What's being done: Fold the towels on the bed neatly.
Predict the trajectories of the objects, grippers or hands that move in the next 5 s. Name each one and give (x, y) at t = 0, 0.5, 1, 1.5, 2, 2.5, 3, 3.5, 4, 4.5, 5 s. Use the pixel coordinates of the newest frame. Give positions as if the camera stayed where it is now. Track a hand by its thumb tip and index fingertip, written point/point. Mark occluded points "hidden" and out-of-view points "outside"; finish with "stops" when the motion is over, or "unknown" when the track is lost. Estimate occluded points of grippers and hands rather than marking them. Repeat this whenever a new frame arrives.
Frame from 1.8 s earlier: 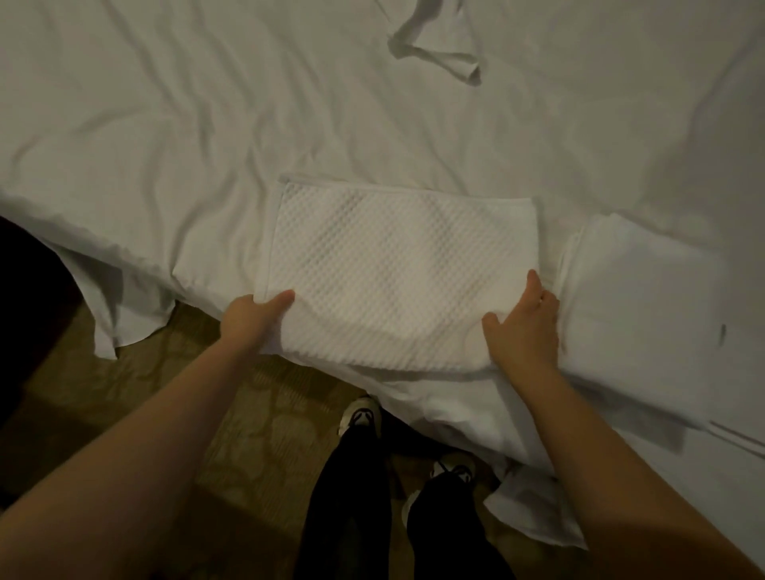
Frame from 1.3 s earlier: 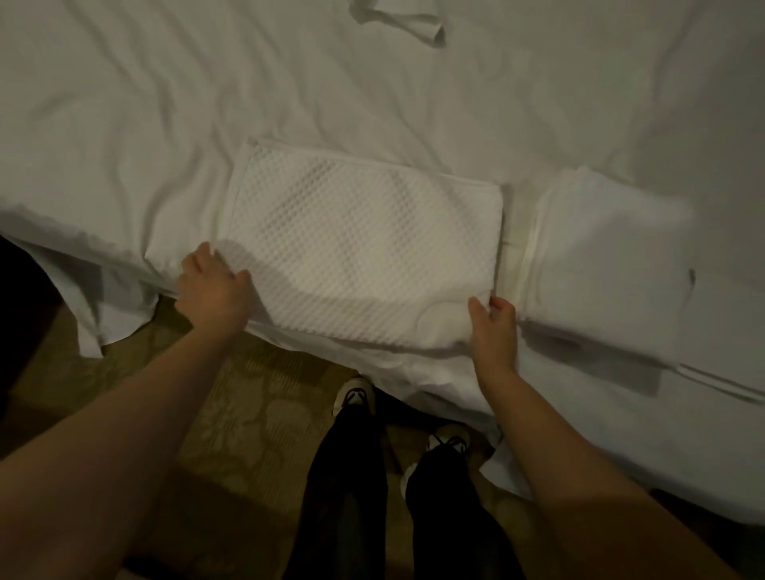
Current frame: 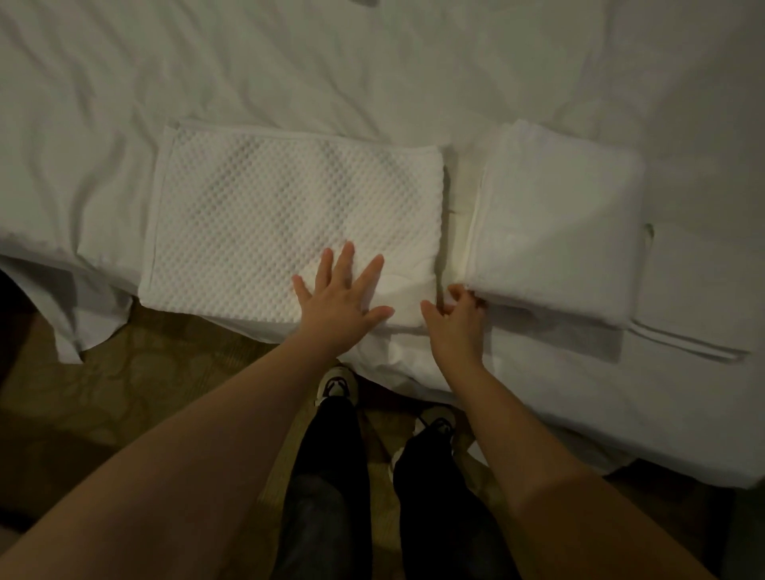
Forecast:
white waffle-textured towel: (293, 225) (285, 216) (207, 178) (226, 205) (246, 215) (405, 170) (397, 163) (418, 231) stops
left hand: (392, 304)/(376, 252) (371, 257)/(362, 228) (209, 218)/(238, 225) (202, 230)/(206, 230) (207, 238)/(181, 246) (346, 173)/(326, 164) (268, 120)/(247, 89) (263, 132)/(251, 102) (264, 133)/(249, 98) (218, 2)/outside unknown
right hand: (423, 296)/(444, 286) (402, 235)/(405, 233) (178, 222)/(199, 205) (248, 224)/(260, 189) (275, 237)/(320, 209) (435, 218)/(482, 193) (343, 135)/(355, 94) (299, 38)/outside outside outside unknown

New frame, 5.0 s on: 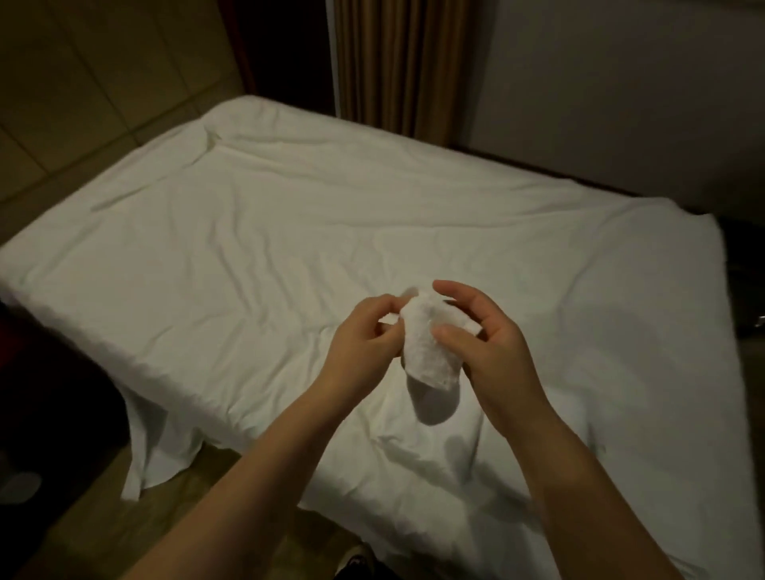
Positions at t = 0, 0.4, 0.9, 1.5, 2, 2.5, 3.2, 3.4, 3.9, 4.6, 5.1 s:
small white washcloth: (430, 347) (629, 516) outside outside outside outside outside outside outside outside outside
left hand: (413, 315)/(419, 314) (761, 481)/(704, 450) outside (690, 455)/(705, 430) outside outside outside outside outside outside outside
right hand: (432, 322)/(431, 286) outside outside outside outside outside outside outside outside outside outside

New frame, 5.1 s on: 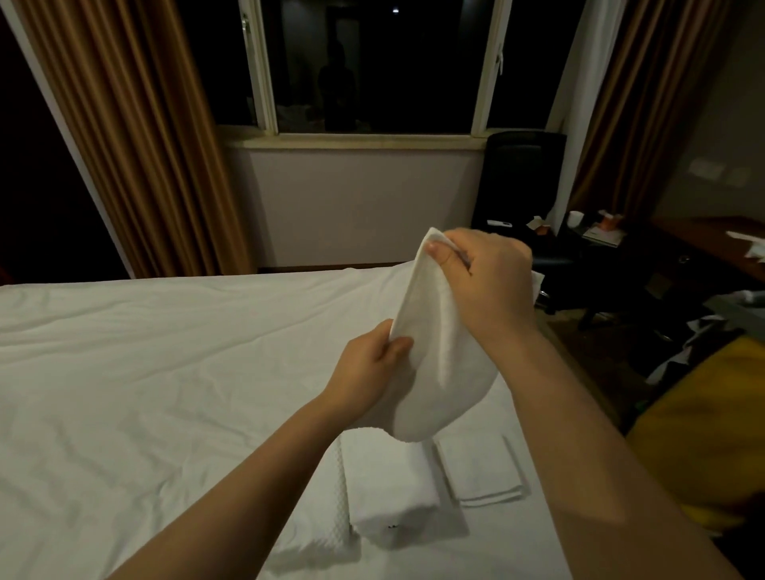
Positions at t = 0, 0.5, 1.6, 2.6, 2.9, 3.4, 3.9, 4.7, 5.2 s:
small white washcloth: (436, 349) (459, 361) (484, 384) (500, 387) (513, 391) (490, 396) (455, 405) (436, 455) (466, 454)
left hand: (407, 332)/(416, 336) (407, 363)/(405, 368) (529, 312)/(533, 317) (457, 326)/(450, 349) (461, 357)/(468, 326) (495, 333)/(479, 350) (443, 332)/(428, 346) (439, 436)/(432, 442) (446, 397)/(448, 409)
right hand: (431, 234)/(431, 252) (545, 258)/(534, 281) (492, 327)/(487, 314) (515, 330)/(537, 342) (514, 322)/(533, 310) (527, 333)/(523, 335) (503, 366)/(499, 363) (411, 465)/(416, 439) (495, 440)/(484, 446)

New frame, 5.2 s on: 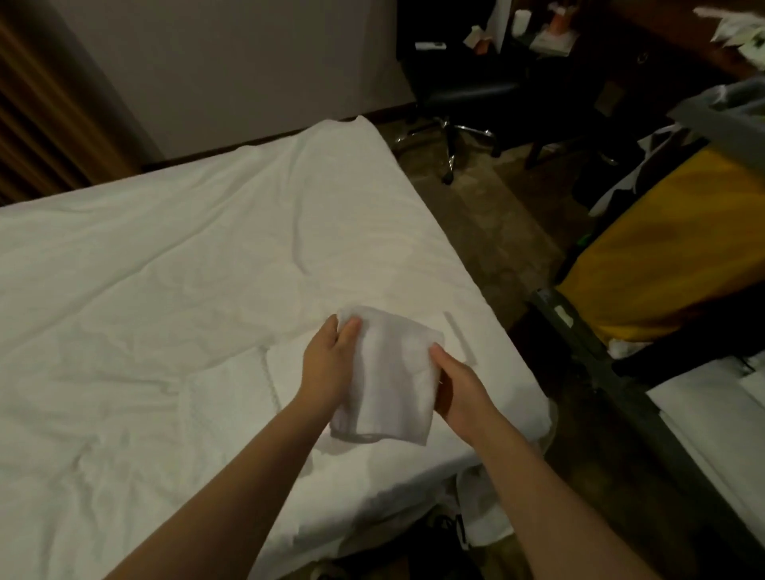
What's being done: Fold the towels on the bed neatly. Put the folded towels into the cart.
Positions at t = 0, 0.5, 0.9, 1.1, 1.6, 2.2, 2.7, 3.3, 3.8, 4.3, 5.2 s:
thick plain white towel: (290, 368) (290, 368) (290, 368) (290, 368) (290, 368) (290, 368) (290, 368) (290, 368) (290, 368) (290, 368) (319, 380)
small white washcloth: (388, 377) (426, 339) (418, 341) stops
left hand: (352, 318)/(358, 331) (401, 339)/(375, 322) (415, 360)/(394, 334) (410, 373)/(393, 341) (437, 402)/(440, 385) outside outside outside outside (568, 405)/(592, 405) (316, 404)/(286, 399)
right hand: (424, 349)/(412, 356) (440, 320)/(441, 315) (438, 331)/(445, 321) (440, 343)/(454, 329) (542, 414)/(536, 404) outside outside outside outside (657, 412)/(642, 404) (342, 397)/(361, 390)

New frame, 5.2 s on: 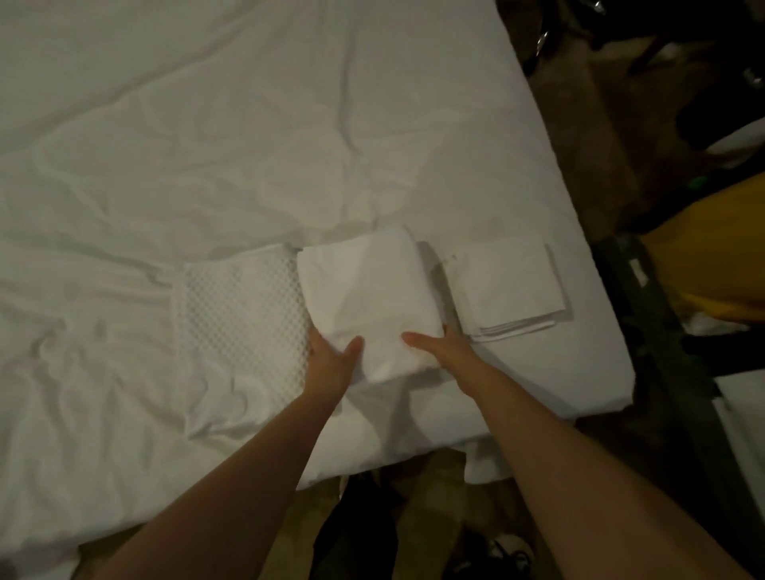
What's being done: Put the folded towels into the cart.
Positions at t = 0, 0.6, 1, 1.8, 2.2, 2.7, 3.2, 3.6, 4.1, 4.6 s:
white waffle-textured towel: (243, 337) (243, 337) (243, 337) (243, 337) (243, 337) (243, 337) (243, 337) (243, 337) (251, 339) outside
thick plain white towel: (368, 305) (518, 299) outside outside outside outside outside stops
left hand: (361, 336)/(318, 320) (506, 324)/(480, 302) outside outside outside outside (569, 310)/(552, 272) (197, 396)/(178, 375) (227, 384)/(195, 386) outside/(685, 344)
right hand: (399, 334)/(415, 326) (573, 361)/(583, 333) outside outside outside outside (685, 341)/(656, 323) (302, 358)/(297, 358) (272, 372)/(306, 353) outside

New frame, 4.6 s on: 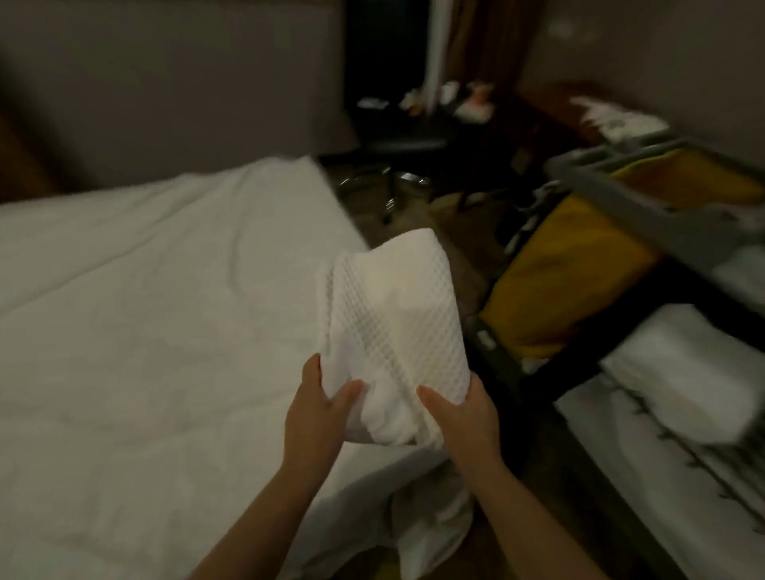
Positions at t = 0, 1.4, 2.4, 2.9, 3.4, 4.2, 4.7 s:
white waffle-textured towel: (394, 341) outside hidden hidden hidden outside outside
small white washcloth: (346, 360) (346, 360) (346, 360) (341, 365) (410, 365) outside outside
small white washcloth: hidden hidden hidden hidden (392, 409) (712, 569) outside
left hand: (358, 374)/(326, 348) outside/(757, 417) (359, 382)/(360, 375) (319, 384)/(311, 389) (383, 386)/(379, 375) outside outside
right hand: (417, 382)/(447, 366) outside (423, 376)/(418, 374) (362, 369)/(380, 363) (427, 387)/(447, 380) outside outside

